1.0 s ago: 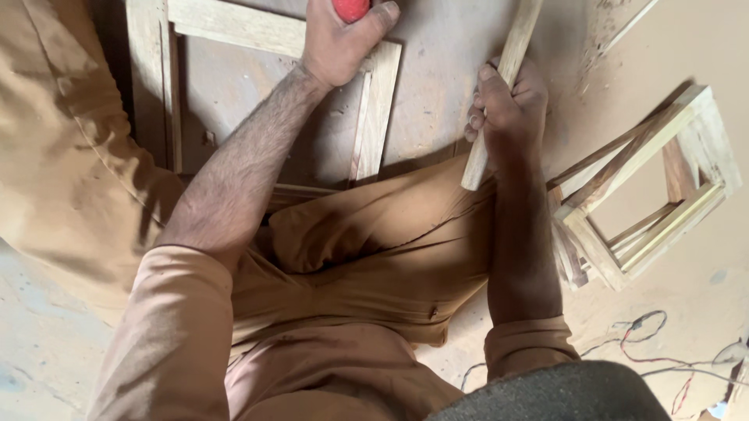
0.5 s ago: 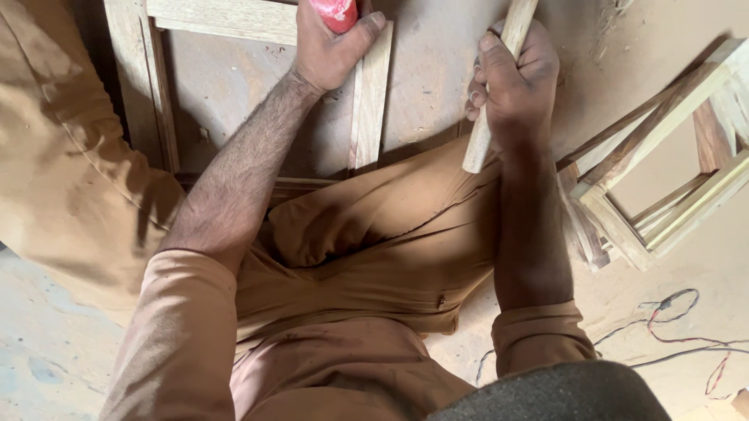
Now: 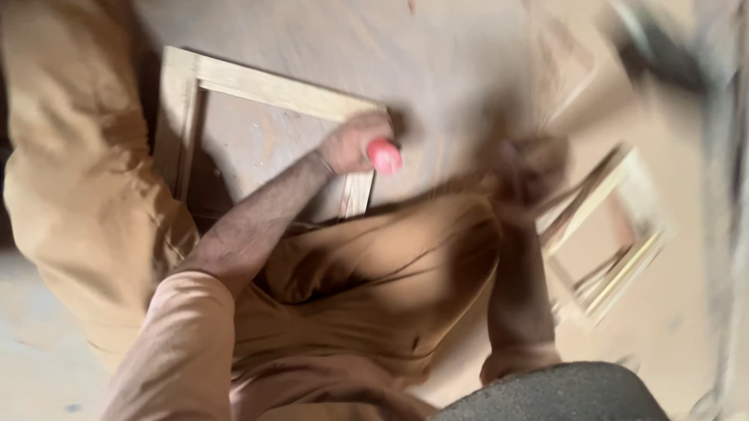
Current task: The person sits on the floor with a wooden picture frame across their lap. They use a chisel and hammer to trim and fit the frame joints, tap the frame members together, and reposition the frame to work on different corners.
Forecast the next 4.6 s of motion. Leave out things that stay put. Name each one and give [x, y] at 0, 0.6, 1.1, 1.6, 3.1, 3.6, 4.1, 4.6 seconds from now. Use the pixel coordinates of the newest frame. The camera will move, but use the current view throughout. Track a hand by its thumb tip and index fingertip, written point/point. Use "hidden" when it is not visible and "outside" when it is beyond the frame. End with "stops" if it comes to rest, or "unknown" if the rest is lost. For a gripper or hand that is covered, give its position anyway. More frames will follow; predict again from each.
red-handled chisel: [380, 150] [399, 139] [300, 49] [323, 71] [348, 91] [350, 102] [332, 99] [350, 110]
steel hammer with wooden handle: [609, 99] [458, 172] [611, 166] [548, 165] [555, 142] [550, 137] [544, 138] [552, 133]
left hand: [392, 158]/[384, 146] [404, 144]/[396, 136] [316, 22]/[316, 42] [357, 69]/[346, 78] [362, 99]/[351, 93] [335, 77]/[342, 83] [358, 110]/[351, 108] [374, 120]/[365, 115]
right hand: [514, 146]/[510, 145] [492, 191]/[488, 161] [526, 159]/[532, 165] [496, 158]/[501, 171] stops

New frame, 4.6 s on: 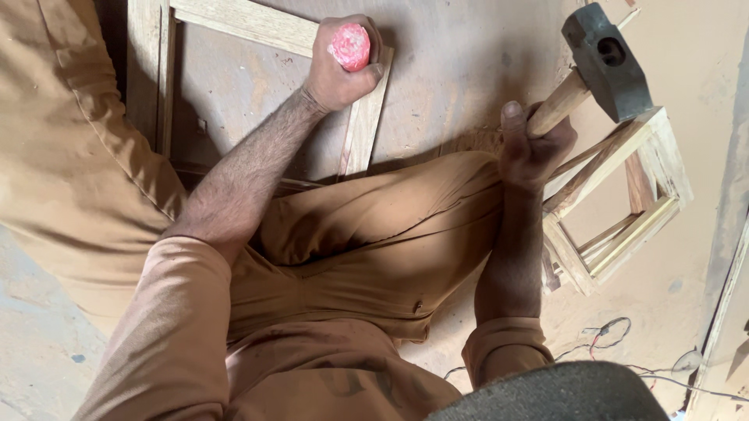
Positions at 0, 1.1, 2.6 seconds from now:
red-handled chisel: [350, 50] [393, 43] [326, 38]
steel hammer with wooden handle: [579, 84] [536, 45] [605, 19]
left hand: [377, 64]/[368, 57] [402, 60]/[392, 55] [362, 54]/[351, 53]
right hand: [514, 108]/[518, 130] [566, 122]/[572, 112] [510, 70]/[525, 81]

